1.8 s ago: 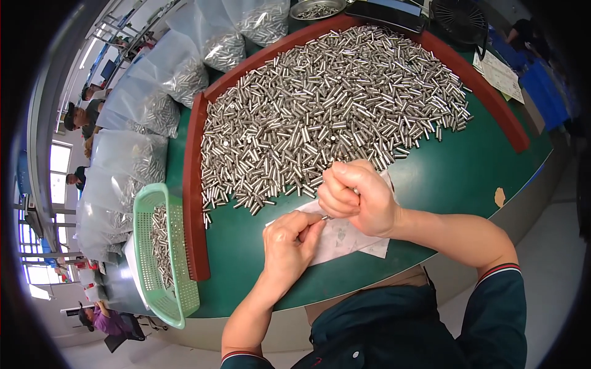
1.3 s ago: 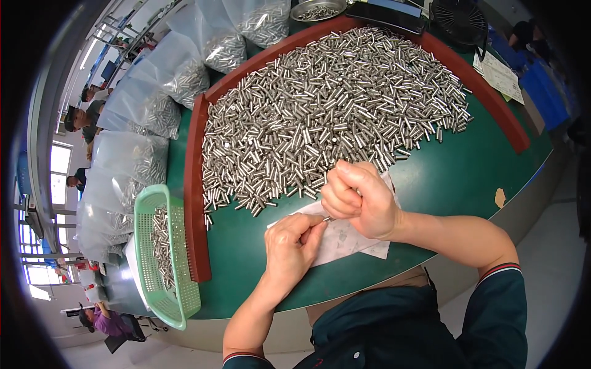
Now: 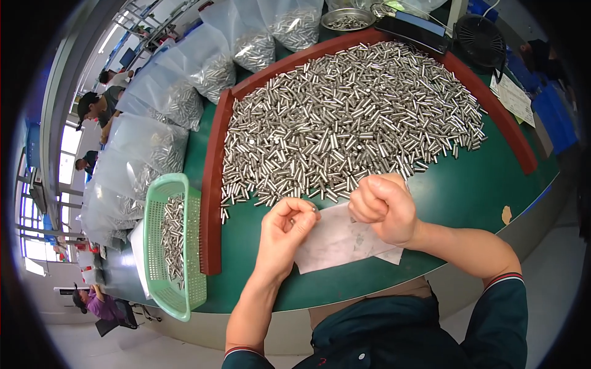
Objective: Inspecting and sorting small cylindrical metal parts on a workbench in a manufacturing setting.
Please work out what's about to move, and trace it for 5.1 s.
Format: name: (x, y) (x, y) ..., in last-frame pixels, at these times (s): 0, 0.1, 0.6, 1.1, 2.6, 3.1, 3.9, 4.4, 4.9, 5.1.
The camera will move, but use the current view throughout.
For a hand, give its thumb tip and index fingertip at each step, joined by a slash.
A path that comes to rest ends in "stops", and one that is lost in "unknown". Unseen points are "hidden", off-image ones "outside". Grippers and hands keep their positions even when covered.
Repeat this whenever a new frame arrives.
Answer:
small metal cylinder: (314, 209) (299, 202) (285, 199) hidden hidden hidden hidden hidden hidden hidden
small metal cylinder: hidden hidden hidden hidden (346, 224) (346, 225) (344, 226) (328, 218) (309, 209) (302, 208)
left hand: (311, 214)/(309, 211) (291, 205)/(298, 204) (272, 195)/(291, 196) (292, 209)/(289, 202) (337, 230)/(335, 228) (335, 231)/(335, 228) (337, 231)/(335, 229) (337, 229)/(336, 228) (300, 211)/(307, 204) (291, 207)/(303, 202)
right hand: (368, 179)/(386, 212) (366, 179)/(386, 211) (374, 168)/(390, 205) (380, 170)/(395, 204) (369, 179)/(387, 213) unknown

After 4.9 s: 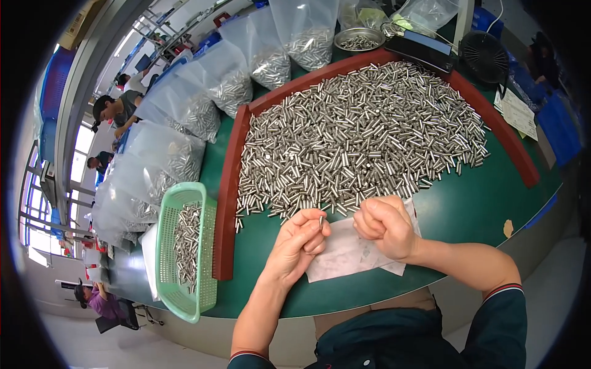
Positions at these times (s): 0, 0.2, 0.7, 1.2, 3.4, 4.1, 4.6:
small metal cylinder: hidden hidden hidden (294, 219) hidden hidden (327, 226)
left hand: (312, 223)/(319, 217) (304, 219)/(315, 215) (275, 215)/(273, 215) (288, 224)/(284, 220) unknown

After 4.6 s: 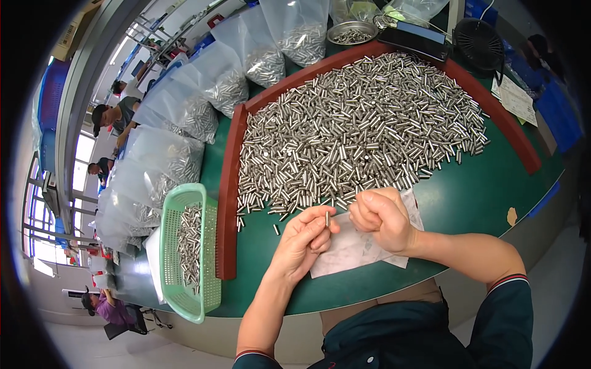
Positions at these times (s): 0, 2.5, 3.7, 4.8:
small metal cylinder: hidden (353, 229) (338, 222) hidden
left hand: (320, 220)/(329, 210) (346, 235)/(344, 233) (332, 227)/(331, 226) (304, 212)/(293, 216)
right hand: (361, 194)/(379, 223) (370, 184)/(388, 214) (362, 199)/(380, 221) (365, 196)/(384, 222)

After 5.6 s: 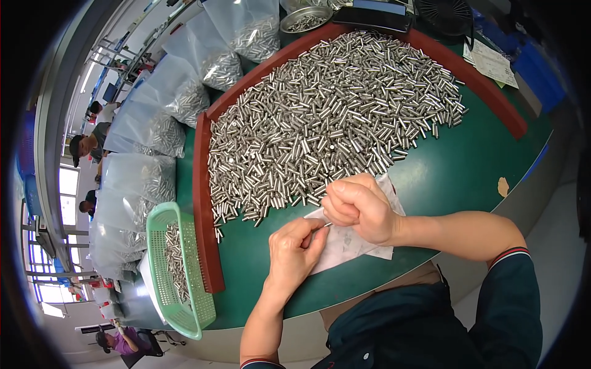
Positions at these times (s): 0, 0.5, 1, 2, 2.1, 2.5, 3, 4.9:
small metal cylinder: (328, 224) (328, 225) (329, 226) (280, 218) hidden hidden hidden hidden
left hand: (321, 232)/(318, 228) (321, 231)/(318, 229) (322, 230)/(319, 229) (261, 211)/(280, 215) (239, 209)/(259, 224) (269, 217)/(263, 215) (269, 211)/(259, 212) unknown

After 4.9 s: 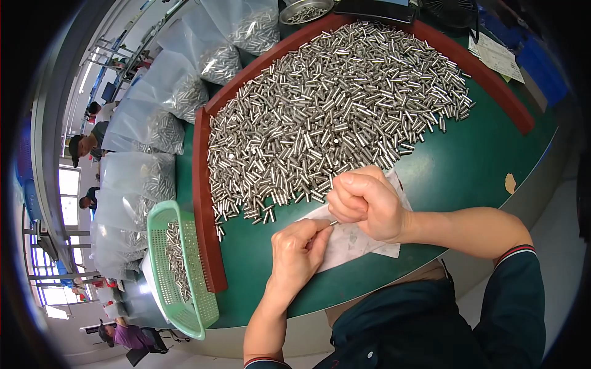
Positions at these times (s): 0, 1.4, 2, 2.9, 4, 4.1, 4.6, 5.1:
small metal cylinder: hidden hidden (268, 208) (318, 220) (323, 220) (324, 219) (328, 214) (330, 215)
right hand: (339, 177)/(366, 207) (333, 194)/(359, 218) (322, 195)/(349, 221) (324, 191)/(351, 219) (336, 186)/(363, 215) (336, 188)/(362, 216) (340, 165)/(364, 198) unknown

